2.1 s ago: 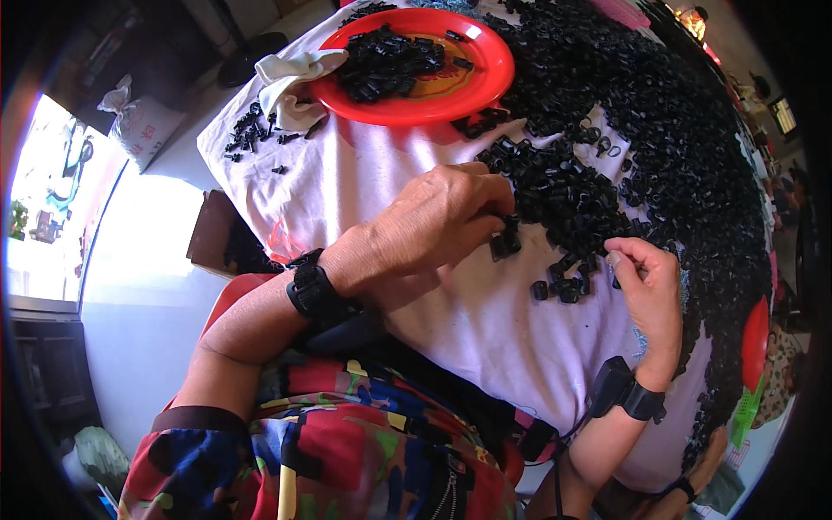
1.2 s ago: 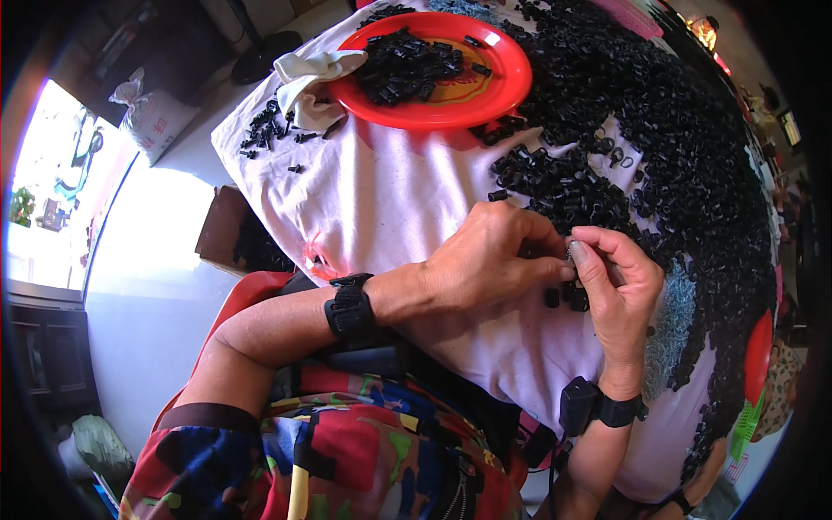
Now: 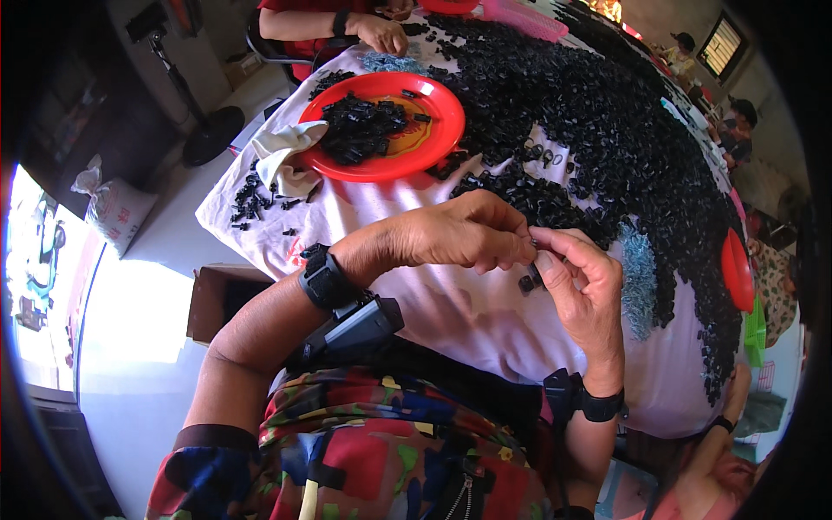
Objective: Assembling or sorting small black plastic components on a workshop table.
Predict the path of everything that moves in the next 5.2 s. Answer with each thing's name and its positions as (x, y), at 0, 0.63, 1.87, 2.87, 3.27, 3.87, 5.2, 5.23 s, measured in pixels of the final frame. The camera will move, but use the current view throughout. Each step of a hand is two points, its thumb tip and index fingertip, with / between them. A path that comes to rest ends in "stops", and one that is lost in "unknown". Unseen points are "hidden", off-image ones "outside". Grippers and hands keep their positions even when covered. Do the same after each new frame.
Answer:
small black plastic piece: hidden (497, 255) (522, 258) (467, 197) (474, 224) (493, 252) (493, 260) (493, 260)
left hand: (535, 256)/(522, 268) (488, 266)/(501, 245) (516, 266)/(518, 256) (460, 206)/(471, 201) (473, 227)/(478, 224) (488, 260)/(494, 254) (490, 270)/(492, 263) (490, 270)/(491, 262)
right hand: (541, 252)/(533, 233) (533, 257)/(531, 251) (536, 261)/(536, 249) (512, 254)/(507, 236) (489, 262)/(487, 247) (507, 253)/(503, 234) (506, 264)/(504, 253) (506, 265)/(504, 254)

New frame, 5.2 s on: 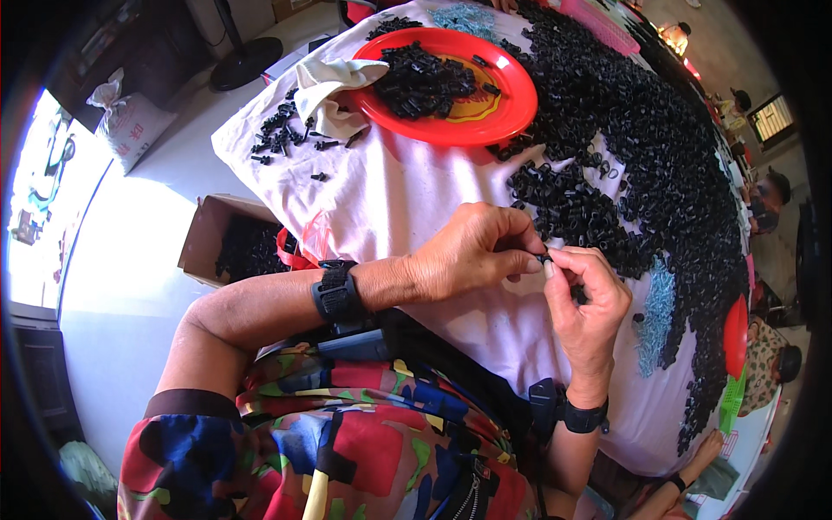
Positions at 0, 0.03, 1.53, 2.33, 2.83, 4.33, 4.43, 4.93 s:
left hand: (535, 267)/(535, 259) (534, 267)/(535, 258) (527, 271)/(527, 267) (536, 252)/(532, 256) (535, 233)/(536, 256) (447, 66)/(462, 78) (459, 78)/(469, 85) (522, 260)/(526, 252)
right hand: (552, 265)/(554, 254) (551, 265)/(554, 254) (545, 269)/(550, 262) (525, 272)/(544, 229) (535, 263)/(552, 227) (580, 256)/(580, 251) (597, 253)/(595, 245) (624, 289)/(625, 287)

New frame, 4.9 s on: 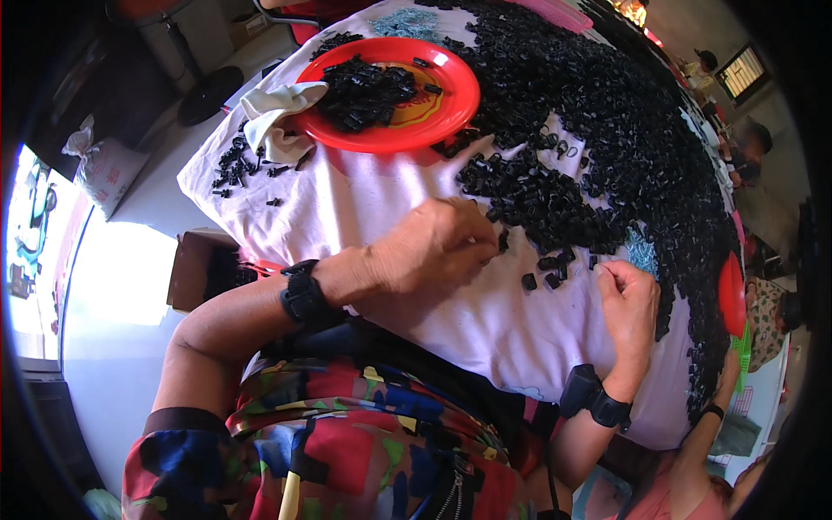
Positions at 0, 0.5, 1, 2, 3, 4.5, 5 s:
small black plastic piece: hidden (484, 241) (473, 229) (512, 256) (506, 253) (501, 238) (505, 248)
left hand: (480, 257)/(485, 248) (465, 236)/(474, 219) (473, 249)/(482, 227) (505, 260)/(511, 259) (497, 252)/(510, 256) (491, 237)/(502, 242) (496, 251)/(505, 250)
right hand: (598, 269)/(601, 267) (573, 270)/(577, 258) (575, 269)/(576, 254) (525, 261)/(521, 244) (519, 257)/(519, 244) (509, 258)/(515, 246) (521, 252)/(523, 233)

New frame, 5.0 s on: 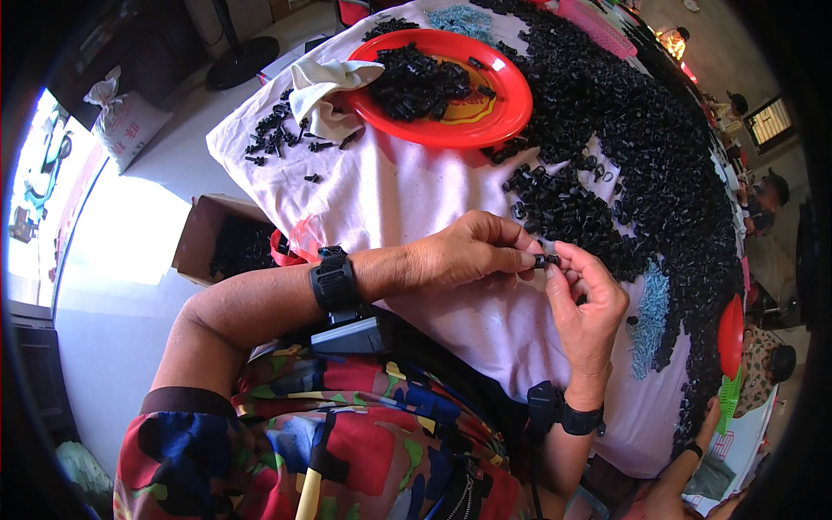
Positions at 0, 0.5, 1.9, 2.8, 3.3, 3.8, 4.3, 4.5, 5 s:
left hand: (532, 263)/(538, 263) (534, 268)/(540, 262) (532, 265)/(532, 262) (541, 256)/(539, 266) (543, 259)/(543, 276) (539, 260)/(542, 280) (546, 256)/(549, 274) (542, 260)/(543, 279) (548, 259)/(543, 280)
right hand: (554, 268)/(558, 250) (555, 270)/(555, 250) (542, 273)/(549, 245) (526, 273)/(542, 234) (537, 270)/(553, 236) (537, 267)/(551, 244) (540, 271)/(557, 241) (539, 271)/(558, 237) (532, 275)/(554, 240)

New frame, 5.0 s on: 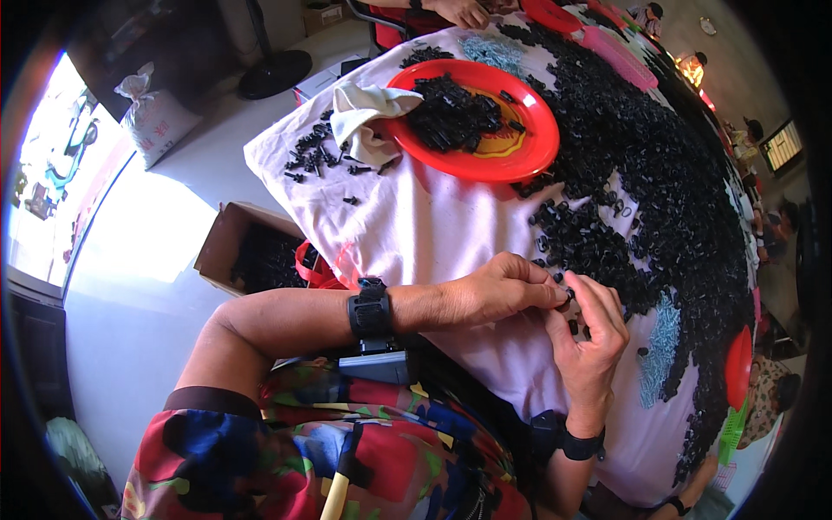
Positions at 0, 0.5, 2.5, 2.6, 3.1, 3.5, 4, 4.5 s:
left hand: (567, 289)/(561, 309) (476, 117)/(487, 125) (537, 284)/(547, 272) (536, 283)/(546, 271) (535, 283)/(550, 271) (533, 287)/(549, 272) (554, 316)/(577, 293) (553, 311)/(563, 291)
right hand: (551, 304)/(573, 272) (595, 304)/(594, 297) (637, 355)/(642, 347) (631, 359)/(635, 355) (634, 333)/(635, 324) (623, 342)/(625, 335) (589, 320)/(586, 311) (563, 305)/(557, 299)

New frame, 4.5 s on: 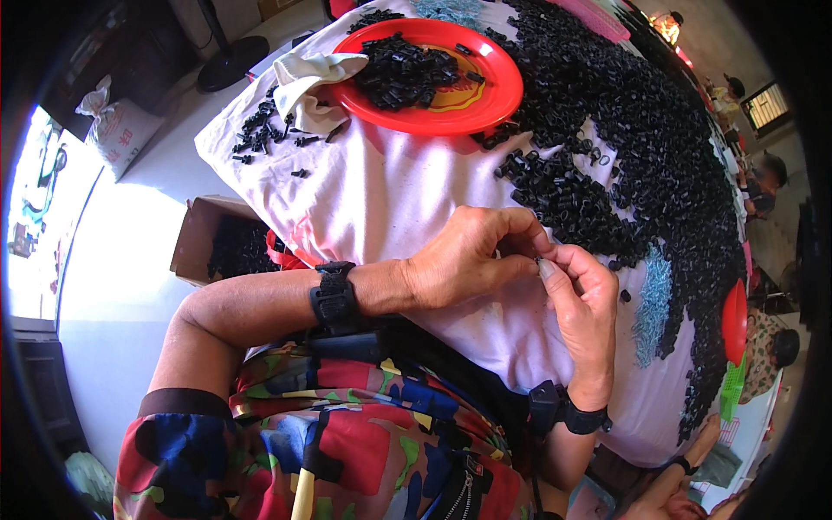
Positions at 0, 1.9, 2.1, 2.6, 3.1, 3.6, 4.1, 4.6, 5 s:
small light blue pin: hidden hidden hidden (563, 253) (540, 259) (551, 254) (548, 258) hidden hidden
small black plastic piece: hidden hidden hidden (494, 244) (510, 235) (531, 240) (538, 257) (540, 258) (536, 243)
left hand: (534, 272)/(544, 249) (540, 261)/(536, 257) (541, 256)/(538, 255) (507, 227)/(512, 208) (501, 242)/(504, 228) (519, 246)/(528, 234) (528, 264)/(540, 251) (535, 257)/(543, 251) (531, 252)/(540, 247)
right hand: (545, 265)/(538, 259) (541, 269)/(545, 254) (542, 265)/(545, 254) (569, 261)/(570, 254) (549, 266)/(550, 256) (560, 260)/(562, 251) (558, 264)/(560, 254) (559, 267)/(555, 250) (547, 257)/(546, 235)

